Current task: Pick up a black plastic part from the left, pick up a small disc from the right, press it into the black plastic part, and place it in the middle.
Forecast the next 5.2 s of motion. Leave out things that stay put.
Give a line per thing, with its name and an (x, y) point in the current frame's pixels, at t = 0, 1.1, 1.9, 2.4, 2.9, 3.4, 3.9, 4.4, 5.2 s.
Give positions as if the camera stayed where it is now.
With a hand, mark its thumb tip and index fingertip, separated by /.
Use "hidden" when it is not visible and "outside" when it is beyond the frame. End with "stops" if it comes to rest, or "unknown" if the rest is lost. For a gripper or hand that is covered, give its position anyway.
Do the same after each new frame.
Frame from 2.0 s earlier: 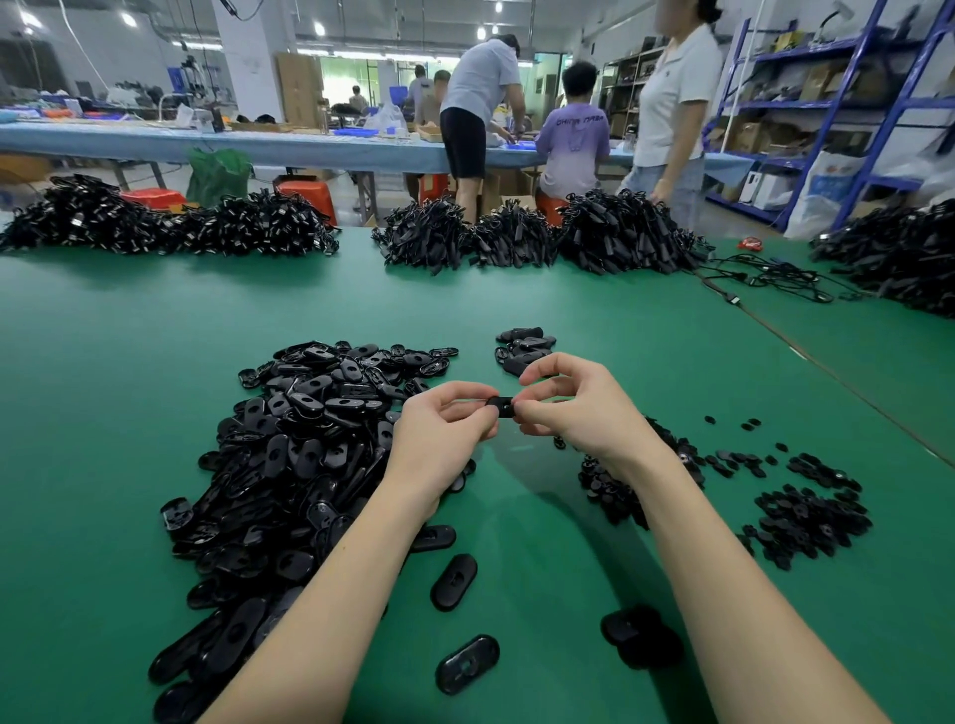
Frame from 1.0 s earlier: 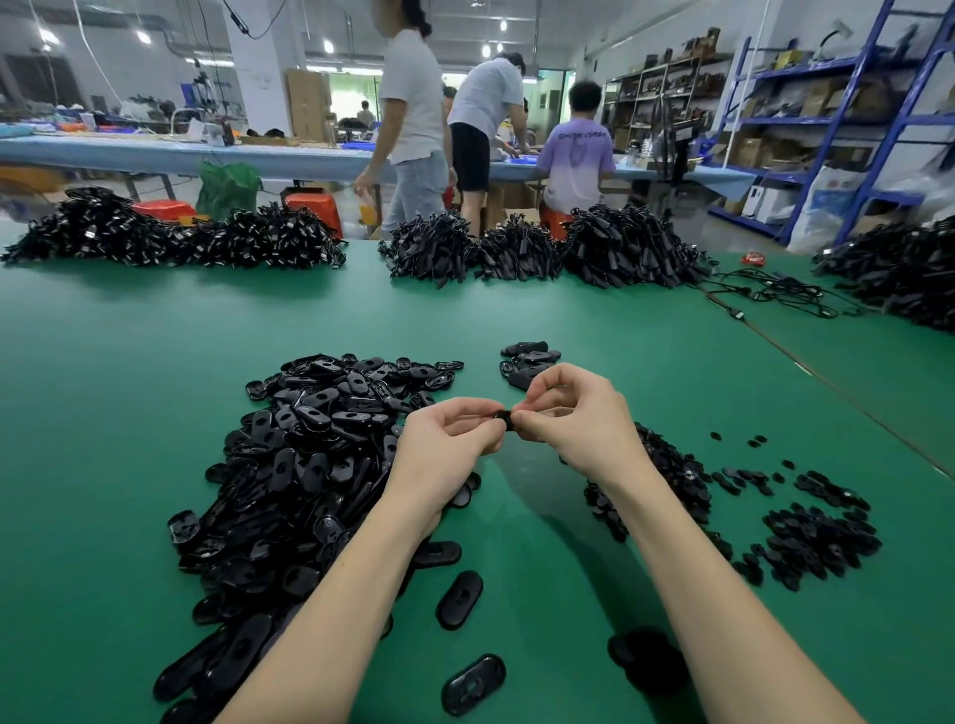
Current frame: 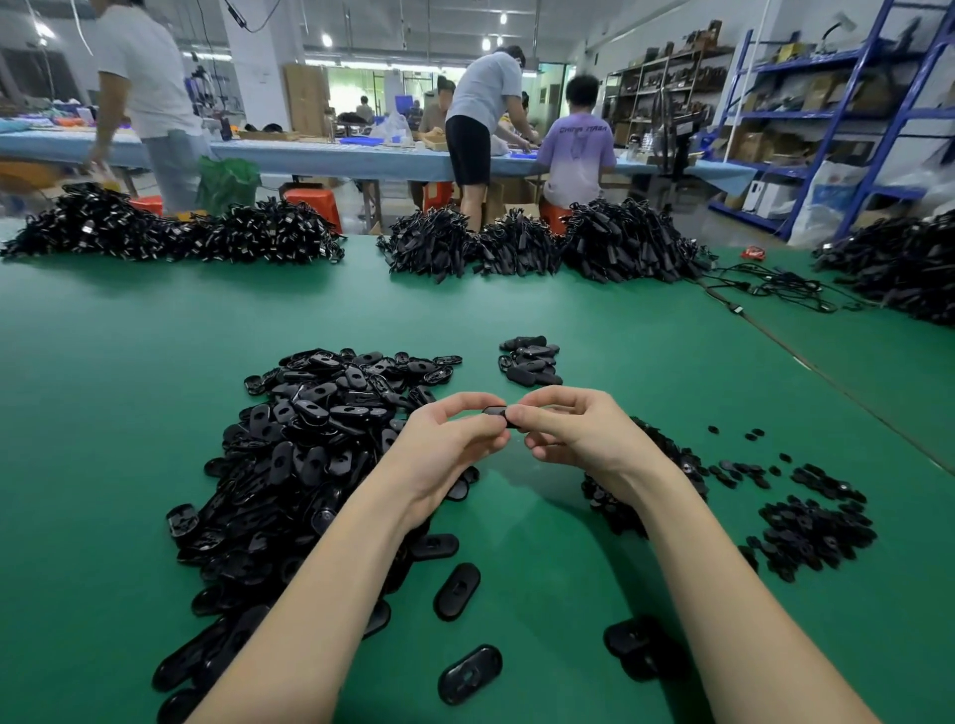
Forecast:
black oval plastic part: (500, 413) (498, 421) (498, 431) (497, 433) (495, 435) (495, 414) (537, 372) (549, 382) (549, 382)
left hand: (504, 426)/(503, 408) (500, 434)/(500, 422) (499, 441)/(497, 432) (502, 438)/(499, 432) (497, 443)/(496, 436) (480, 418)/(472, 405) (495, 421)/(492, 417) (476, 413)/(480, 411) (474, 465)/(477, 460)
right hand: (504, 415)/(515, 413) (507, 429)/(516, 424) (507, 442)/(515, 437) (506, 443)/(517, 438) (501, 444)/(512, 441) (499, 425)/(502, 411) (538, 368)/(539, 359) (511, 426)/(509, 429) (510, 454)/(506, 454)

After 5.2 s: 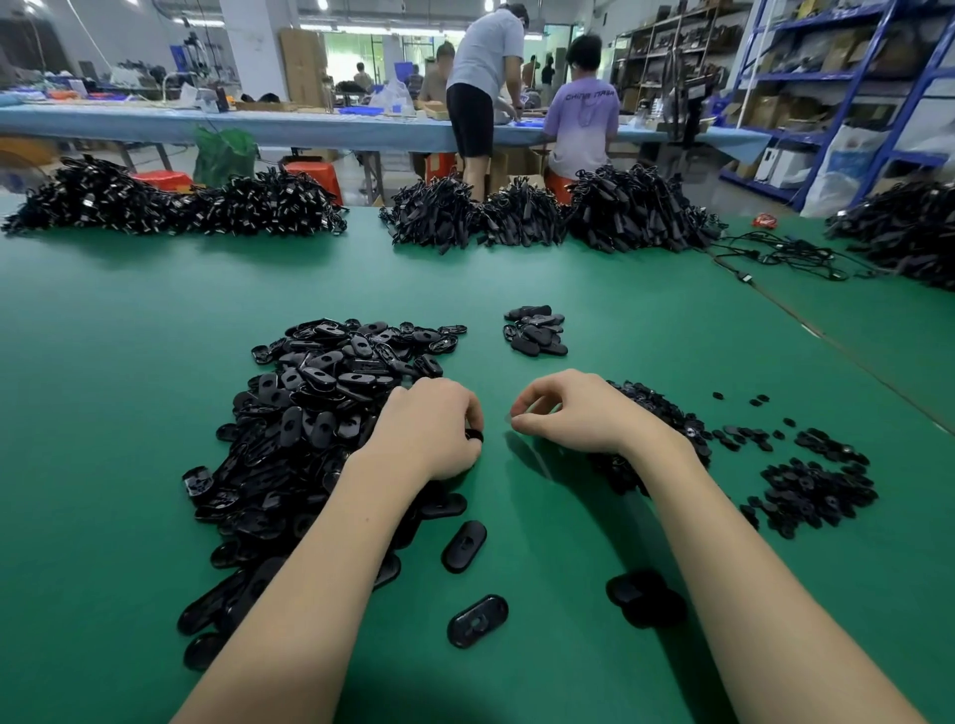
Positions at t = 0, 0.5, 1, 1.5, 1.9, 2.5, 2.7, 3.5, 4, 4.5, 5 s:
black oval plastic part: (473, 436) (482, 391) (510, 389) (512, 384) (510, 384) (508, 376) stops
left hand: (479, 429)/(482, 425) (486, 386)/(492, 380) (513, 397)/(515, 394) (515, 394)/(508, 384) (510, 390)/(505, 378) (507, 381)/(509, 367) (508, 383)/(513, 367) (501, 391)/(512, 371) (502, 390)/(510, 366) (496, 382)/(502, 367) (499, 388)/(501, 376)
right hand: (514, 419)/(511, 419) (516, 418)/(514, 418) (595, 399)/(589, 403) (559, 407)/(563, 402) (586, 396)/(579, 398) (528, 372)/(527, 373) (524, 370)/(524, 373) (514, 376)/(515, 377) (511, 372)/(514, 370) (504, 367)/(514, 367) (504, 383)/(513, 382)

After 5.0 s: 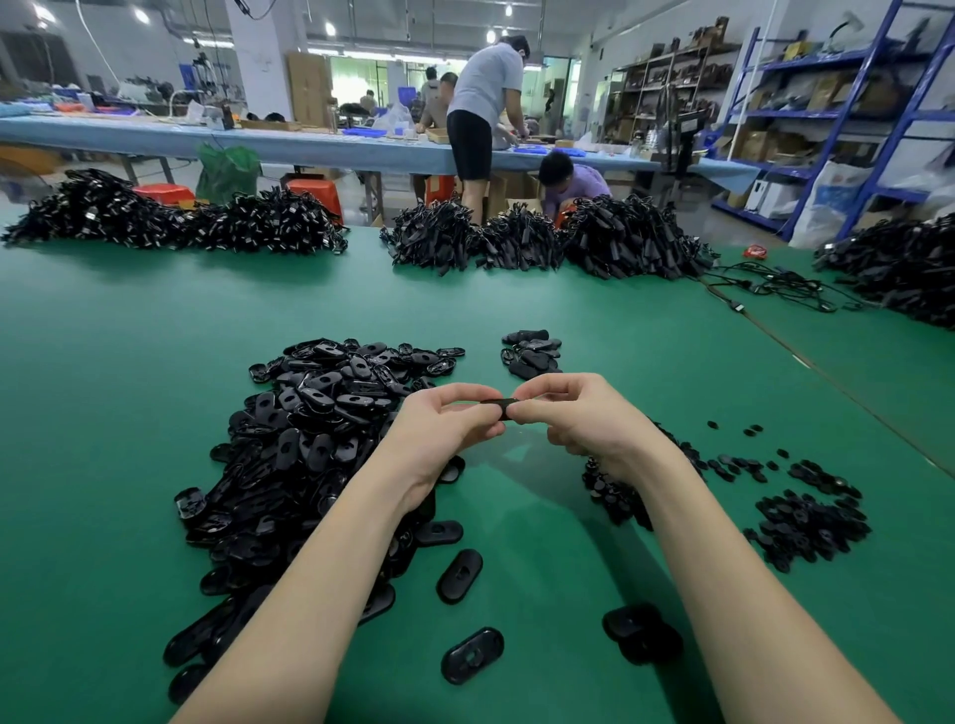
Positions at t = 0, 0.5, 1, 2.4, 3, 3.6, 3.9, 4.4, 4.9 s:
black oval plastic part: (501, 406) (497, 407) (494, 411) (537, 338) (532, 355) (526, 376) stops
black oval plastic part: hidden hidden hidden hidden hidden (463, 430) (485, 428) (525, 425) (523, 435)
left hand: (498, 414)/(500, 402) (495, 416)/(497, 406) (493, 423)/(494, 412) (537, 344)/(530, 335) (548, 381)/(545, 372) (468, 429)/(466, 402) (463, 413)/(470, 394) (501, 420)/(527, 415) (513, 444)/(527, 428)
right hand: (503, 409)/(512, 409) (503, 414)/(515, 415) (501, 417)/(514, 417) (511, 447)/(515, 445) (525, 443)/(532, 447) (524, 439)/(523, 446) (524, 439)/(525, 445) (566, 434)/(559, 440) (580, 439)/(574, 436)

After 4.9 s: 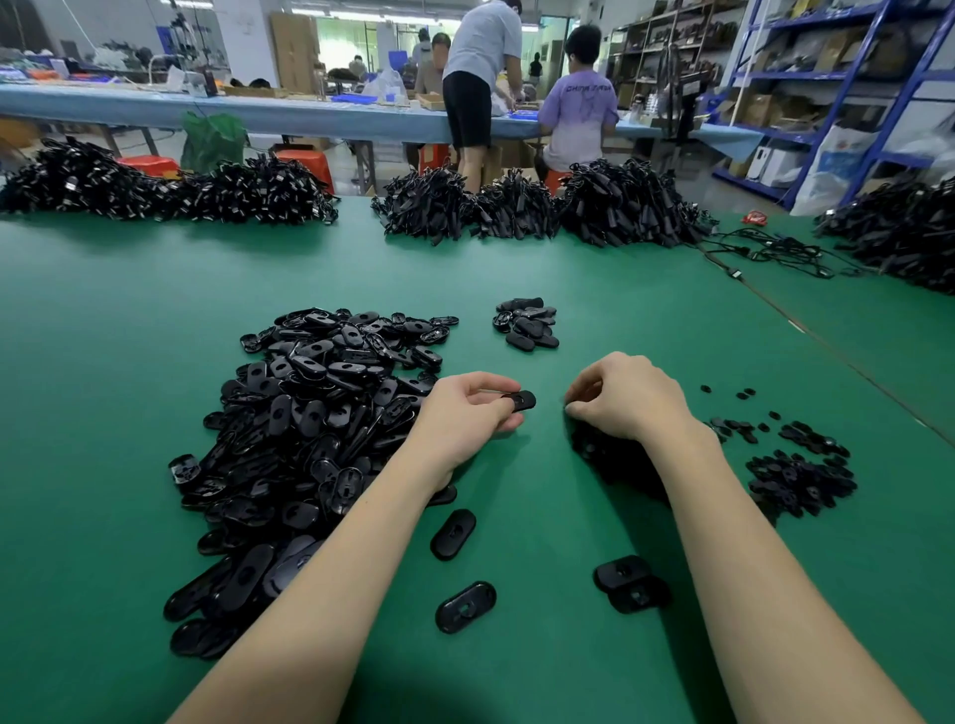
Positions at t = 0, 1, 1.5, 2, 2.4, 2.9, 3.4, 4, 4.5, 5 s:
black oval plastic part: (516, 400) (500, 384) (507, 378) (509, 378) (510, 377) (504, 371) stops
left hand: (507, 409)/(520, 393) (506, 388)/(501, 379) (497, 378)/(501, 369) (501, 376)/(503, 369) (504, 376)/(507, 370) (499, 375)/(499, 367) (499, 378)/(501, 366) (504, 387)/(499, 376) stops
right hand: (573, 404)/(567, 402) (514, 382)/(517, 380) (514, 380)/(519, 380) (518, 375)/(522, 375) (517, 376)/(519, 375) (506, 369)/(514, 370) (504, 369)/(513, 374) (506, 378)/(514, 381) stops

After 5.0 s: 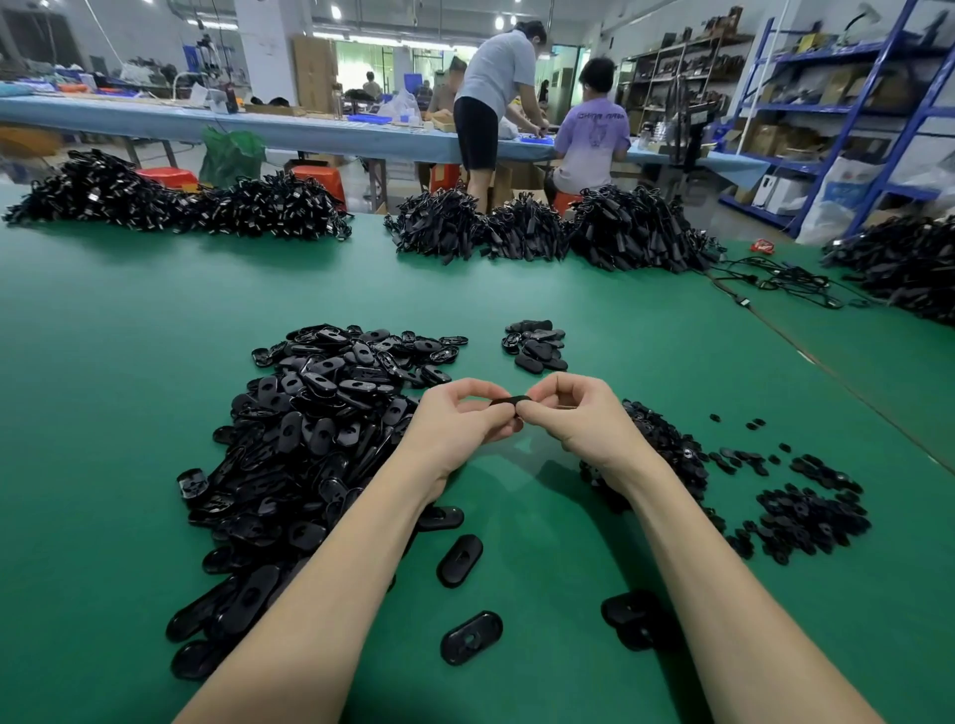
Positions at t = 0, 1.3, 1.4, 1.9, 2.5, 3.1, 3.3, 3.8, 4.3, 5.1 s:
black oval plastic part: (512, 402) (532, 351) stops
black oval plastic part: hidden hidden hidden (446, 457) (462, 433) (477, 409) (500, 396) stops
left hand: (512, 412)/(507, 402) (493, 394)/(496, 399) (487, 396)/(495, 400) (453, 378)/(490, 381) (459, 452)/(475, 451) (477, 408)/(497, 417) (502, 393)/(515, 399) (488, 394)/(506, 391) (492, 411)/(496, 404) (499, 402)/(506, 389)
right hand: (516, 407)/(526, 405) (536, 362)/(539, 349) (524, 374)/(522, 366) (514, 425)/(515, 432) (518, 434)/(519, 441) (517, 435)/(518, 444) (535, 427)/(537, 432) (599, 444)/(589, 432) (581, 433)/(579, 424) (537, 403)/(542, 400)

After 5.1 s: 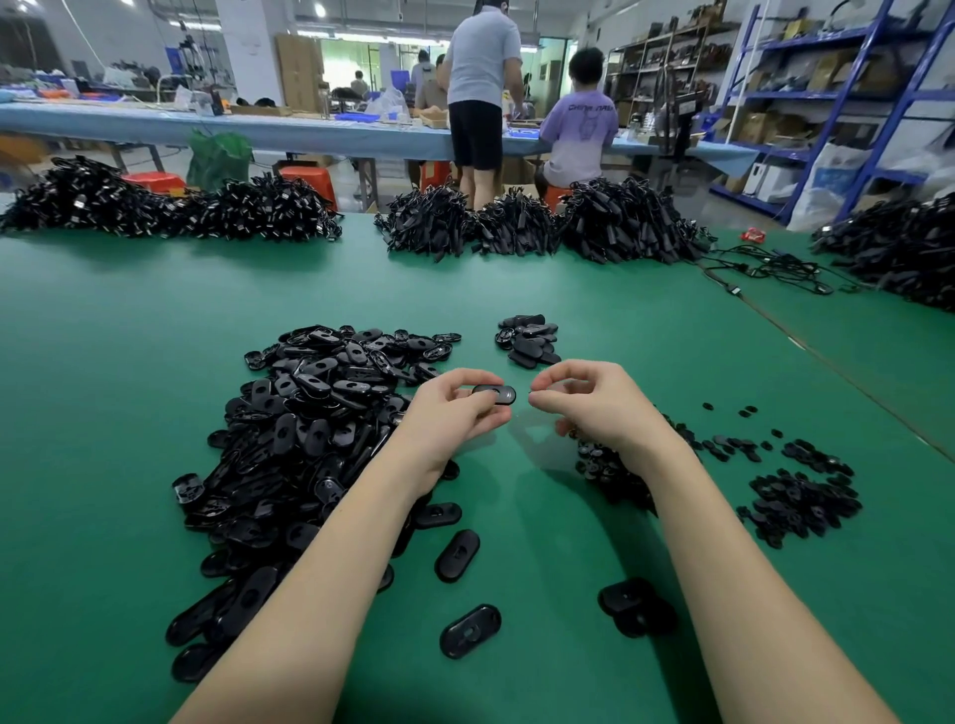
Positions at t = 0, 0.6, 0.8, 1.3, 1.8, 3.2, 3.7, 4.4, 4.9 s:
left hand: (493, 397)/(500, 384) (495, 387)/(492, 383) (494, 394)/(494, 372) (488, 366)/(497, 369) (496, 375)/(499, 372) (498, 384)/(501, 375) (502, 402)/(502, 392) (498, 417)/(497, 406) (499, 423)/(498, 412)
right hand: (530, 397)/(535, 393) (522, 398)/(518, 389) (519, 392)/(516, 386) (509, 385)/(511, 384) (511, 386)/(514, 384) (504, 381)/(507, 385) (504, 399)/(505, 396) (505, 414)/(514, 413) (506, 419)/(517, 414)

